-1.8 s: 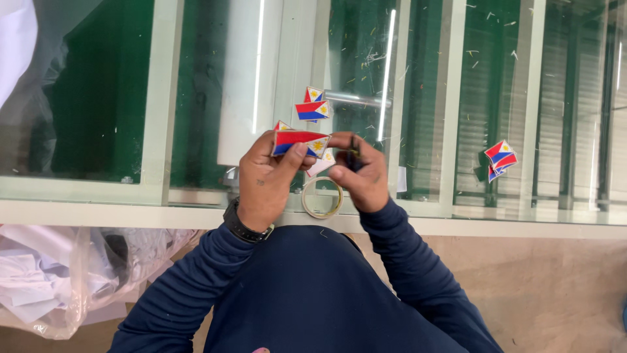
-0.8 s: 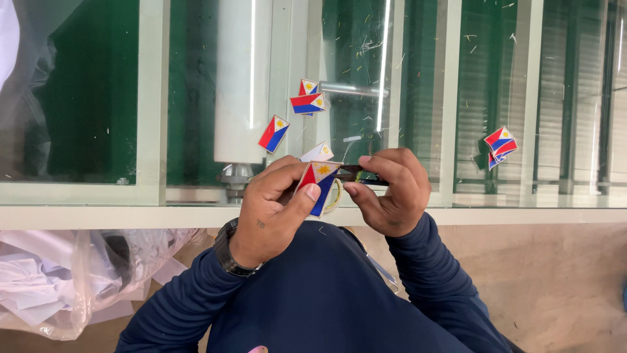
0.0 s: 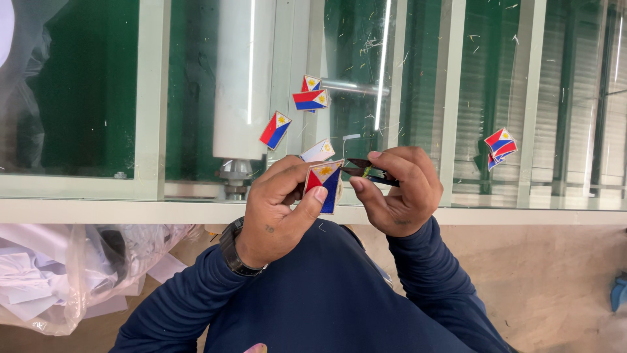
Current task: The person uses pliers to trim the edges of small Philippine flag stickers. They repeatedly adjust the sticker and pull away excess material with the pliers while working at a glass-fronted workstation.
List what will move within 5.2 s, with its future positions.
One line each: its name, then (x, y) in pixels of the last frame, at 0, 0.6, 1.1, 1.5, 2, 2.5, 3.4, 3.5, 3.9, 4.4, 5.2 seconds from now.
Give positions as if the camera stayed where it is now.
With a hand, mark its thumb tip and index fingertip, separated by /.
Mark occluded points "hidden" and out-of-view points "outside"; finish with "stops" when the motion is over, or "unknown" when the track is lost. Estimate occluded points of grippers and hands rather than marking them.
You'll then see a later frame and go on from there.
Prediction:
Philippine flag patch: (321, 186) (322, 190) (323, 189) (326, 192) (327, 193) (328, 194) (325, 195) (325, 195) (326, 198) (329, 183) (333, 192)
small black pliers (thread snips): (369, 172) (366, 172) (365, 173) (367, 174) (360, 175) (383, 165) (365, 175) (365, 176) (365, 178) (376, 185) (373, 193)
left hand: (320, 190)/(328, 175) (321, 191)/(332, 174) (324, 191)/(338, 167) (326, 192)/(342, 169) (328, 190)/(342, 169) (327, 193)/(342, 167) (326, 193)/(341, 168) (326, 194)/(341, 168) (325, 195)/(342, 170) (324, 186)/(343, 177) (318, 191)/(346, 182)
right hand: (349, 175)/(376, 153) (349, 176)/(373, 156) (347, 176)/(372, 156) (347, 177)/(372, 157) (349, 176)/(368, 164) (362, 169)/(386, 150) (349, 181)/(371, 161) (350, 181)/(371, 162) (352, 180)/(373, 165) (375, 194)/(365, 177) (368, 201)/(365, 185)

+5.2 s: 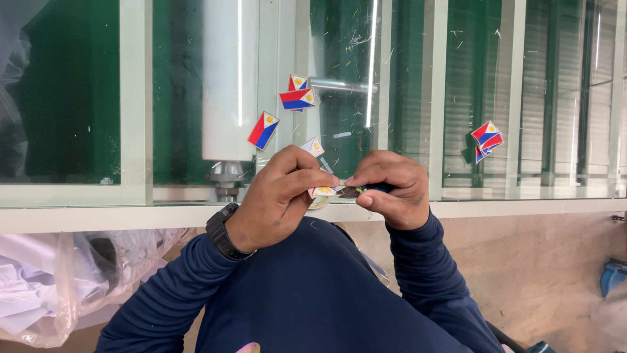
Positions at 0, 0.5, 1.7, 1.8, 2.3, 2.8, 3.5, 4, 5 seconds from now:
small black pliers (thread snips): (362, 190) (363, 190) (363, 184) (364, 186) (363, 187) (374, 175) (357, 179) (367, 180) (370, 177)
left hand: (308, 191)/(335, 180) (308, 192)/(334, 180) (315, 190)/(334, 179) (314, 190)/(334, 179) (315, 191)/(334, 180) (316, 183)/(326, 168) (326, 192)/(334, 171) stops
right hand: (358, 199)/(354, 184) (358, 200)/(354, 183) (356, 195)/(357, 176) (357, 196)/(357, 177) (358, 197)/(356, 178) (367, 185)/(363, 164) (343, 184)/(360, 165) (350, 184)/(370, 162) (354, 179)/(370, 162)

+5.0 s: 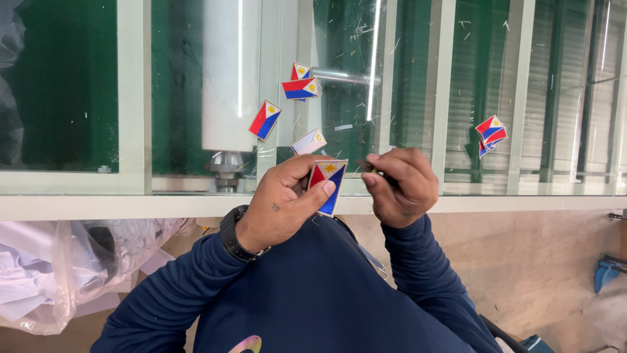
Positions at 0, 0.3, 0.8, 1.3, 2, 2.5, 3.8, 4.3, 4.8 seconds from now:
Philippine flag patch: (326, 186) (321, 175) (322, 175) (324, 178) (324, 177) (330, 179) (326, 174) (329, 174) (326, 169)
small black pliers (thread snips): (373, 170) (370, 173) (362, 172) (364, 172) (363, 172) (368, 173) (365, 172) (364, 171) (359, 174)
left hand: (330, 184)/(338, 167) (325, 176)/(327, 166) (326, 177)/(329, 157) (329, 175)/(324, 177) (329, 175)/(325, 175) (331, 177)/(331, 183) (326, 171)/(337, 160) (326, 169)/(329, 182) (322, 163)/(329, 170)
right hand: (356, 171)/(373, 155) (352, 179)/(371, 156) (347, 176)/(365, 155) (351, 177)/(366, 157) (351, 177)/(365, 157) (351, 179)/(365, 157) (351, 174)/(367, 158) (355, 172)/(369, 160) (345, 181)/(361, 162)

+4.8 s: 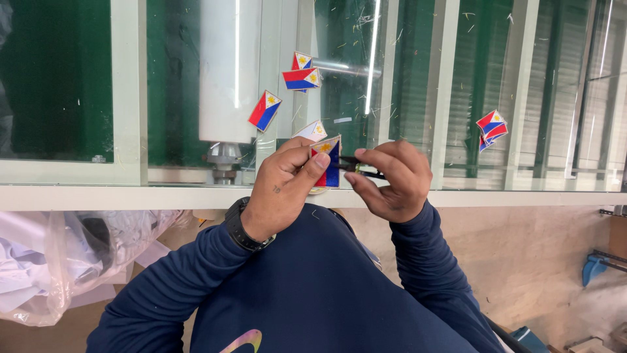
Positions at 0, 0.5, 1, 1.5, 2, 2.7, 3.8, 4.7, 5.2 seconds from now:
small black pliers (thread snips): (359, 168) (368, 173) (360, 175) (358, 178) (362, 176) (370, 179) (367, 179) (365, 157) (368, 155)
left hand: (322, 156)/(328, 163) (322, 152)/(325, 159) (324, 151)/(317, 165) (329, 154)/(321, 166) (328, 158)/(314, 177) (328, 156)/(333, 146) (331, 155)/(341, 156) (322, 155)/(332, 146) (328, 155)/(334, 159)
right hand: (344, 175)/(361, 155) (356, 178)/(368, 157) (347, 179)/(360, 158) (345, 183)/(361, 163) (349, 179)/(364, 160) (359, 187)/(367, 164) (360, 182)/(366, 165) (354, 163)/(369, 143) (360, 157)/(370, 145)

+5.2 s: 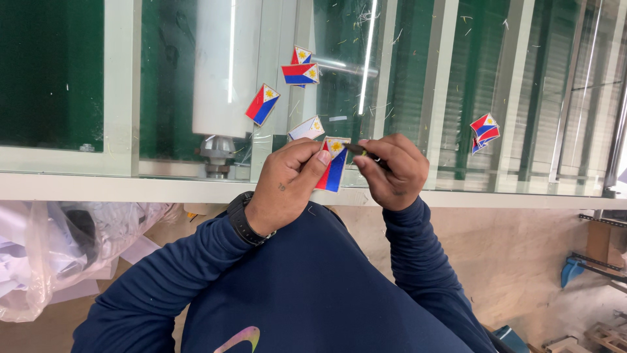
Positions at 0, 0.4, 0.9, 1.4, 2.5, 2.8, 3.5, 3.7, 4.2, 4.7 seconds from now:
small black pliers (thread snips): (364, 153) (395, 140) (385, 143) (395, 132) (355, 161) (359, 159) stops
right hand: (357, 155)/(367, 143) (362, 142)/(386, 114) (373, 145)/(381, 120) (390, 136)/(385, 113) (344, 161)/(360, 145) (347, 159)/(364, 145) stops

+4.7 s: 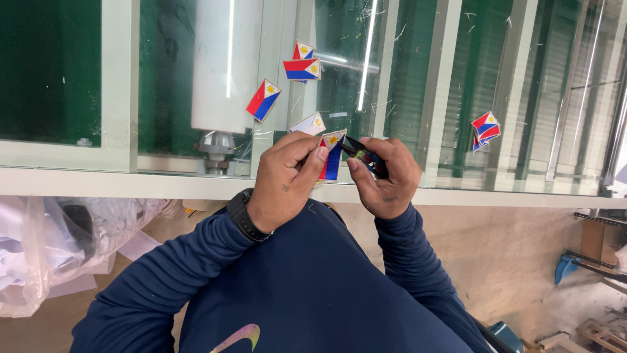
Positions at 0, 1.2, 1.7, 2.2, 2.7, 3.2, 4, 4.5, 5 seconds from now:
Philippine flag patch: (330, 155) (339, 165) (301, 181) (282, 164) (304, 169) (333, 165) stops
small black pliers (thread snips): (363, 156) (373, 167) (347, 171) (336, 168) (348, 171) (366, 168) stops
left hand: (323, 149)/(329, 144) (332, 154)/(338, 157) (301, 153)/(305, 159) (296, 129)/(299, 140) (302, 143)/(308, 149) (331, 146)/(331, 159) (334, 145)/(327, 161) stops
right hand: (351, 156)/(366, 142) (358, 166)/(376, 152) (341, 181)/(354, 162) (329, 180)/(343, 162) (338, 177)/(348, 158) (356, 171)/(372, 154) (352, 172)/(369, 156) stops

